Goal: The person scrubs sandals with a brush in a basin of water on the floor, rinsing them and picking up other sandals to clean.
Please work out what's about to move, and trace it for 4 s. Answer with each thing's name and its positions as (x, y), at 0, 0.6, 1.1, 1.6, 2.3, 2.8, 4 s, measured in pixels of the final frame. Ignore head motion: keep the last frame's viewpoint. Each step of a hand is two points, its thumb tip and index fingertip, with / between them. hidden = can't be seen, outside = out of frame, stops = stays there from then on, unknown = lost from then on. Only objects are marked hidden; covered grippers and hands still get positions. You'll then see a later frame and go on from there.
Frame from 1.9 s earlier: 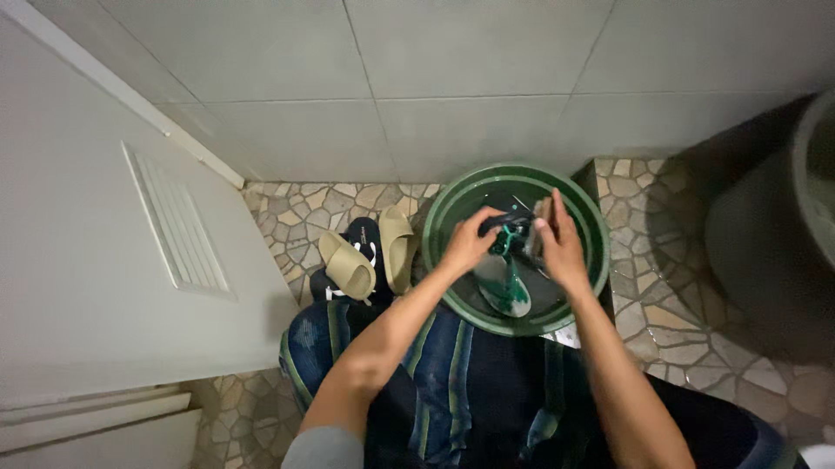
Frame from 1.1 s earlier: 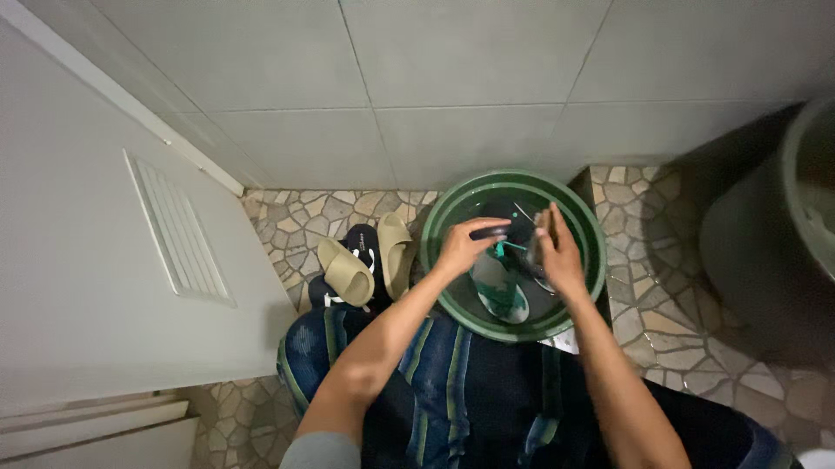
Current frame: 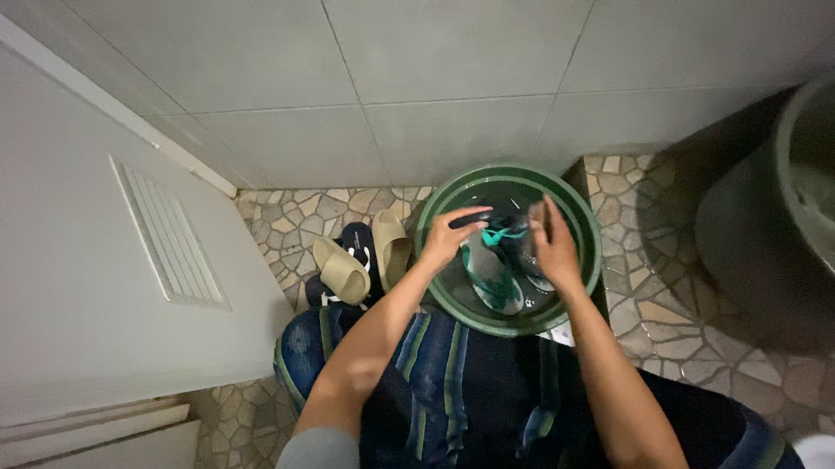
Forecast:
black flip-flop with teal straps: (504, 223) (507, 223) (507, 218) (502, 234) (499, 232) (502, 237) (501, 240)
scrub brush: (538, 224) (559, 233) (568, 229) (565, 224) (517, 228) (531, 227) (532, 228)
left hand: (484, 228)/(488, 213) (478, 226)/(482, 212) (455, 212)/(454, 201) (475, 232)/(479, 222) (473, 234)/(474, 219) (472, 232)/(476, 224) (474, 235)/(479, 228)
right hand: (535, 226)/(547, 199) (553, 228)/(571, 208) (574, 218)/(590, 204) (558, 223)/(586, 196) (521, 237)/(532, 207) stops

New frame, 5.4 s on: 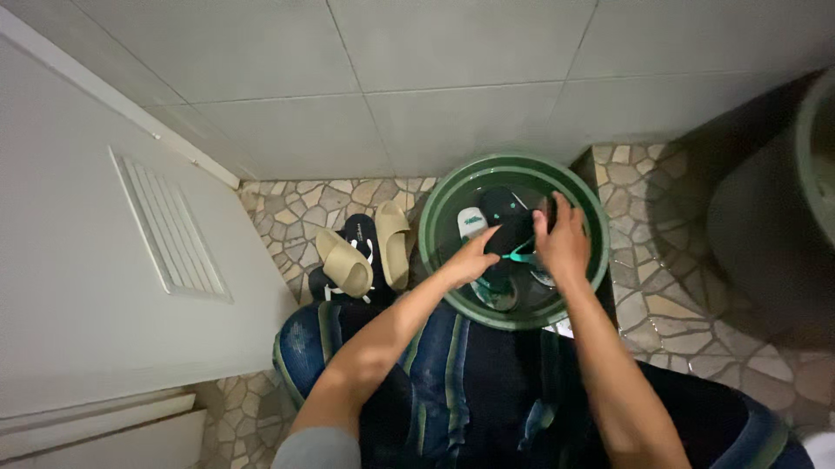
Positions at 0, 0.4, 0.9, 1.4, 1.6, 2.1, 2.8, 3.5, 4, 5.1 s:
scrub brush: (548, 215) (571, 211) (524, 242) (513, 257) (515, 258) (531, 251) (505, 227) (528, 221) (539, 216) (508, 226)
left hand: (499, 259)/(506, 227) (488, 247)/(494, 214) (464, 284)/(496, 264) (490, 291)/(492, 257) (485, 278)/(471, 244) (481, 250)/(478, 244) (496, 256)/(494, 232) (494, 253)/(496, 219) (492, 243)/(499, 218) (485, 249)/(493, 232)
right hand: (533, 214)/(554, 191) (558, 212)/(581, 191) (515, 244)/(529, 218) (503, 265)/(514, 247) (507, 260)/(515, 248) (522, 247)/(548, 230) (505, 231)/(517, 202) (515, 226)/(527, 197) (522, 217)/(541, 189) (501, 236)/(512, 208)

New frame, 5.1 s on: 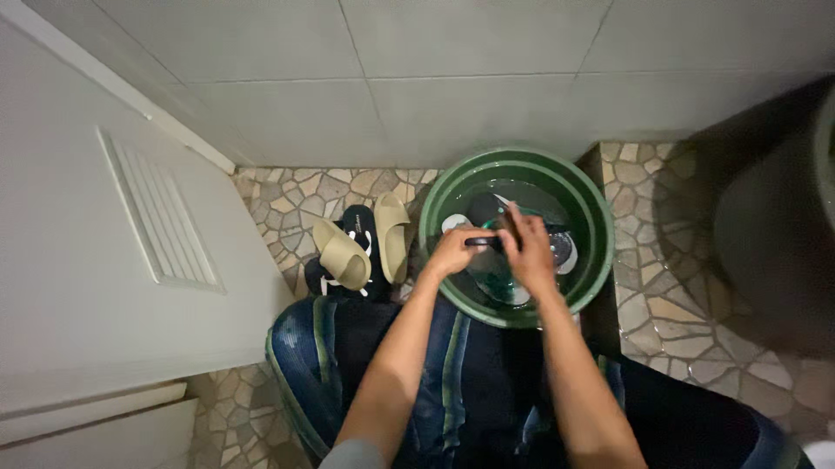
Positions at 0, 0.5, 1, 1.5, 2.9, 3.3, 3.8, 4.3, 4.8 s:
black flip-flop with teal straps: (502, 241) (507, 239) (516, 245) (507, 236) (506, 238) (511, 219) (501, 225) (507, 217) (512, 225)
scrub brush: (509, 227) (514, 228) (540, 235) (545, 232) (526, 242) (549, 220) (526, 206) (507, 214) (531, 202)
left hand: (485, 249)/(493, 232) (488, 257)/(499, 243) (468, 259)/(499, 252) (468, 247)/(462, 208) (477, 242)/(469, 229) (482, 230)/(478, 209) (494, 251)/(494, 219) (491, 242)/(489, 212) (500, 249)/(497, 217)
right hand: (501, 237)/(514, 208) (506, 236)/(514, 214) (536, 232)/(547, 219) (541, 233)/(548, 216) (515, 246)/(537, 223) (549, 209)/(570, 194) (516, 206)/(537, 185) (503, 208)/(527, 197) (533, 191)/(551, 189)

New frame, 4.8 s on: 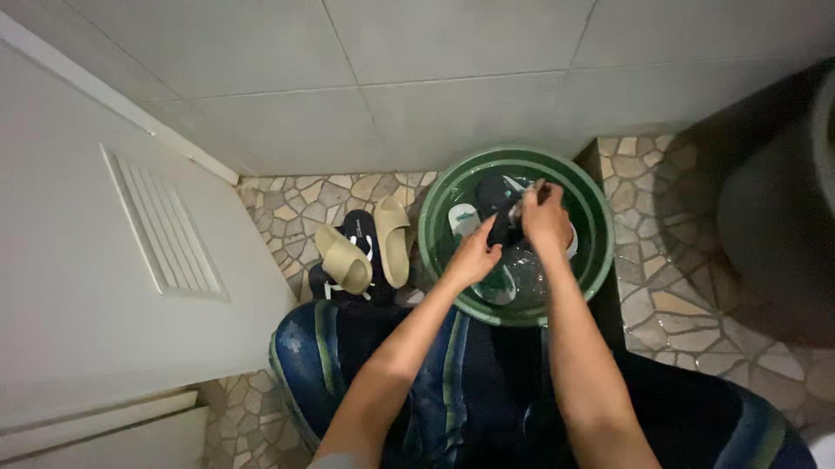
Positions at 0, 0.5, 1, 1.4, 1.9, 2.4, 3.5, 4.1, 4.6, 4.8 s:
black flip-flop with teal straps: (509, 224) (510, 225) (514, 215) (510, 212) (514, 224) (508, 206) (504, 191) (498, 194) stops
scrub brush: (527, 201) (525, 212) (506, 228) (503, 229) (527, 215) (537, 220) (483, 240) (496, 239) (478, 244) (508, 234)
left hand: (497, 248)/(494, 216) (497, 254)/(495, 222) (497, 249)/(496, 208) (494, 245)/(497, 206) (501, 249)/(502, 212) (484, 227)/(477, 196) (459, 213)/(474, 206) (462, 221)/(471, 211) (459, 214)/(463, 208) (460, 220)/(470, 212)
right hand: (528, 189)/(546, 187) (533, 198)/(549, 199) (523, 205)/(532, 207) (517, 209)/(537, 205) (533, 201)/(546, 196) (545, 211)/(557, 202) (476, 256)/(487, 222) (492, 245)/(504, 219) (475, 257)/(481, 226) (501, 244)/(511, 217)

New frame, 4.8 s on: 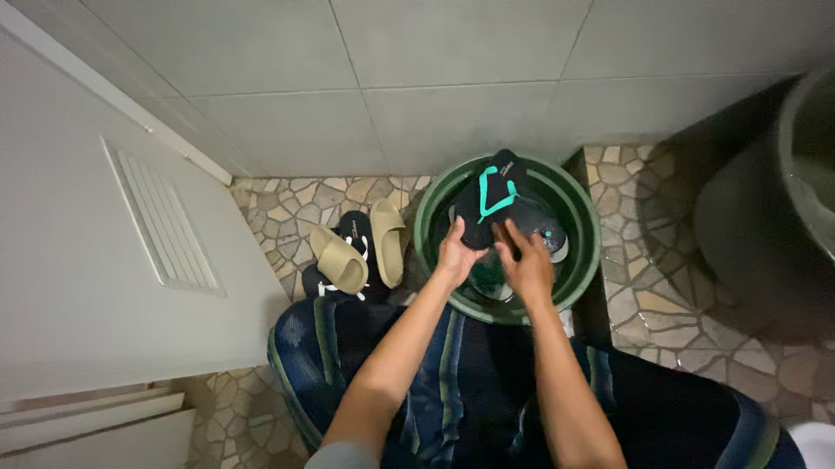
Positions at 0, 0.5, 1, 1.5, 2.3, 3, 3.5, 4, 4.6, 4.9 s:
black flip-flop with teal straps: (491, 198) (498, 200) (490, 197) (493, 199) (494, 225) (485, 222) (487, 227) (485, 231) (478, 226) (470, 226)
scrub brush: (504, 237) (486, 241) (475, 251) (496, 244) (523, 235) (501, 236) (531, 235) (507, 236) (518, 239) (487, 240)
left hand: (455, 224)/(465, 217) (459, 226)/(479, 221) (450, 218)/(474, 224) (450, 221)/(468, 216) (447, 216)/(461, 215) (470, 241)/(475, 235) (462, 238)/(473, 235) (463, 239)/(467, 231) (450, 233)/(455, 225) (445, 227)/(443, 236)
right hand: (497, 247)/(506, 221) (485, 250)/(495, 224) (475, 265)/(479, 232) (486, 258)/(492, 229) (528, 237)/(537, 218) (509, 238)/(509, 225) (526, 239)/(548, 224) (505, 244)/(520, 221) (509, 250)/(518, 223) (485, 255)/(493, 227)

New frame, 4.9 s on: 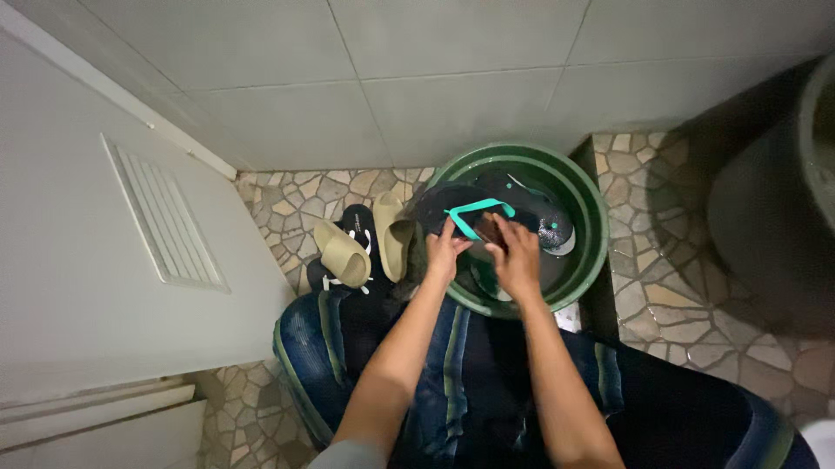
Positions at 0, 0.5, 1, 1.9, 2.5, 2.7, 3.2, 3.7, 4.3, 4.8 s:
black flip-flop with teal straps: (474, 216) (473, 213) (473, 214) (473, 228) (480, 249) (481, 254) (475, 246) (477, 203) (482, 204) (478, 209)
scrub brush: (491, 231) (516, 231) (516, 232) (550, 235) (496, 253) (495, 252) (493, 254) (519, 231) (488, 244) (498, 244)
left hand: (448, 217)/(447, 226) (445, 215)/(449, 222) (447, 218)/(455, 217) (453, 217)/(448, 210) (474, 245)/(468, 250) (476, 248)/(472, 260) (466, 251)/(443, 243) (462, 198)/(460, 189) (463, 205)/(450, 199) (459, 204)/(449, 197)
right hand: (489, 246)/(497, 217) (507, 245)/(517, 215) (508, 242)/(525, 216) (546, 234)/(562, 224) (490, 260)/(506, 234) (490, 260)/(505, 237) (490, 258)/(503, 234) (513, 241)/(535, 206) (487, 260)/(489, 226) (493, 258)/(506, 213)

